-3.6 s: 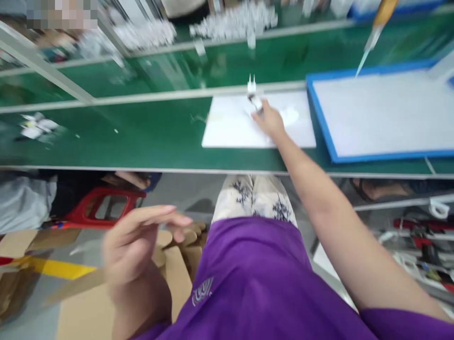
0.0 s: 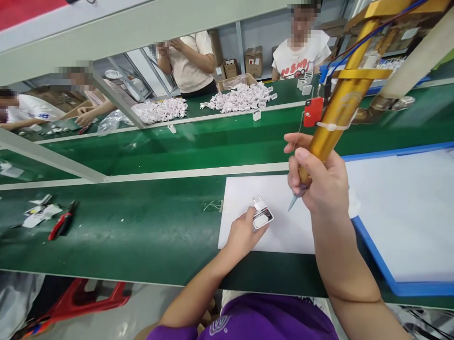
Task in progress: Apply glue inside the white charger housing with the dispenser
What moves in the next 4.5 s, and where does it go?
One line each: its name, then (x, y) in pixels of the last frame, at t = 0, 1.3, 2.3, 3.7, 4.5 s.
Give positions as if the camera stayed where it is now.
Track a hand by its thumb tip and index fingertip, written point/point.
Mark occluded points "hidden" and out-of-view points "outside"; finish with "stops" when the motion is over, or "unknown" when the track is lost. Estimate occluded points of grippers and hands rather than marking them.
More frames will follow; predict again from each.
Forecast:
white charger housing: (262, 216) (282, 213) (267, 207) (237, 194) (238, 146)
gold glue dispenser: (332, 123) (330, 121) (340, 112) (360, 114) (372, 96)
left hand: (267, 225)/(259, 214) (287, 221)/(279, 207) (270, 205)/(264, 197) (231, 189)/(238, 187) (245, 148)/(235, 144)
right hand: (298, 149)/(289, 140) (302, 147)/(287, 143) (320, 132)/(304, 130) (336, 126)/(336, 124) (336, 115)/(332, 116)

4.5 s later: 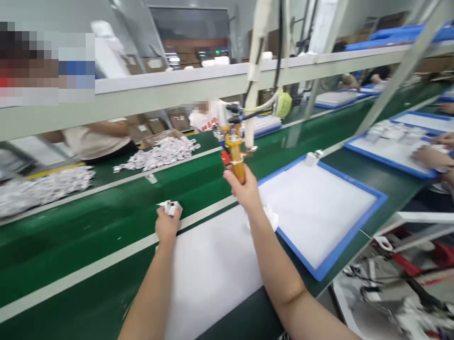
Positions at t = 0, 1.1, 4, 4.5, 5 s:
white charger housing: (171, 208) hidden (306, 160) stops
gold glue dispenser: (237, 159) (271, 159) stops
right hand: (225, 172)/(228, 170) (251, 203)/(268, 179) unknown

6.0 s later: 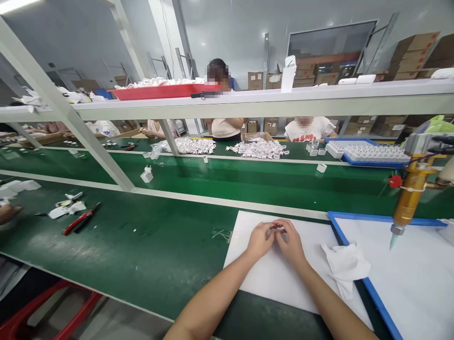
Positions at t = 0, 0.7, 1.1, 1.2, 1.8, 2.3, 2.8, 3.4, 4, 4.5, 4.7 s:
right hand: (281, 232)/(274, 224) (274, 220)/(272, 211) (277, 221)/(273, 212) (278, 226)/(273, 215) (281, 232)/(275, 222) (282, 236)/(275, 224) (280, 236)/(275, 227) (281, 231)/(276, 222) (281, 233)/(276, 224) stops

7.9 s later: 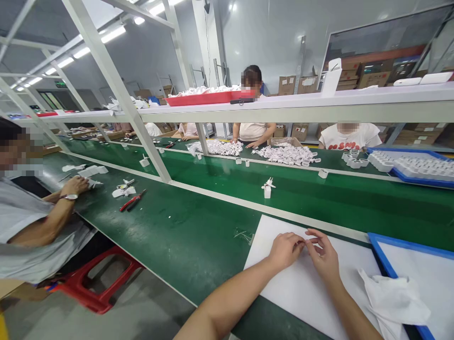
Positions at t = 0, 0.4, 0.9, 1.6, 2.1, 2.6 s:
white charger housing: (268, 190) (268, 190) (268, 190) (268, 190) (268, 190) (291, 199)
left hand: (301, 245)/(305, 243) (303, 249)/(305, 247) (300, 257)/(303, 249) (302, 247)/(306, 242) stops
right hand: (307, 239)/(308, 232) (307, 241)/(304, 233) (306, 243)/(299, 232) (312, 238)/(311, 226) (311, 203)/(319, 197) (306, 201)/(314, 196)

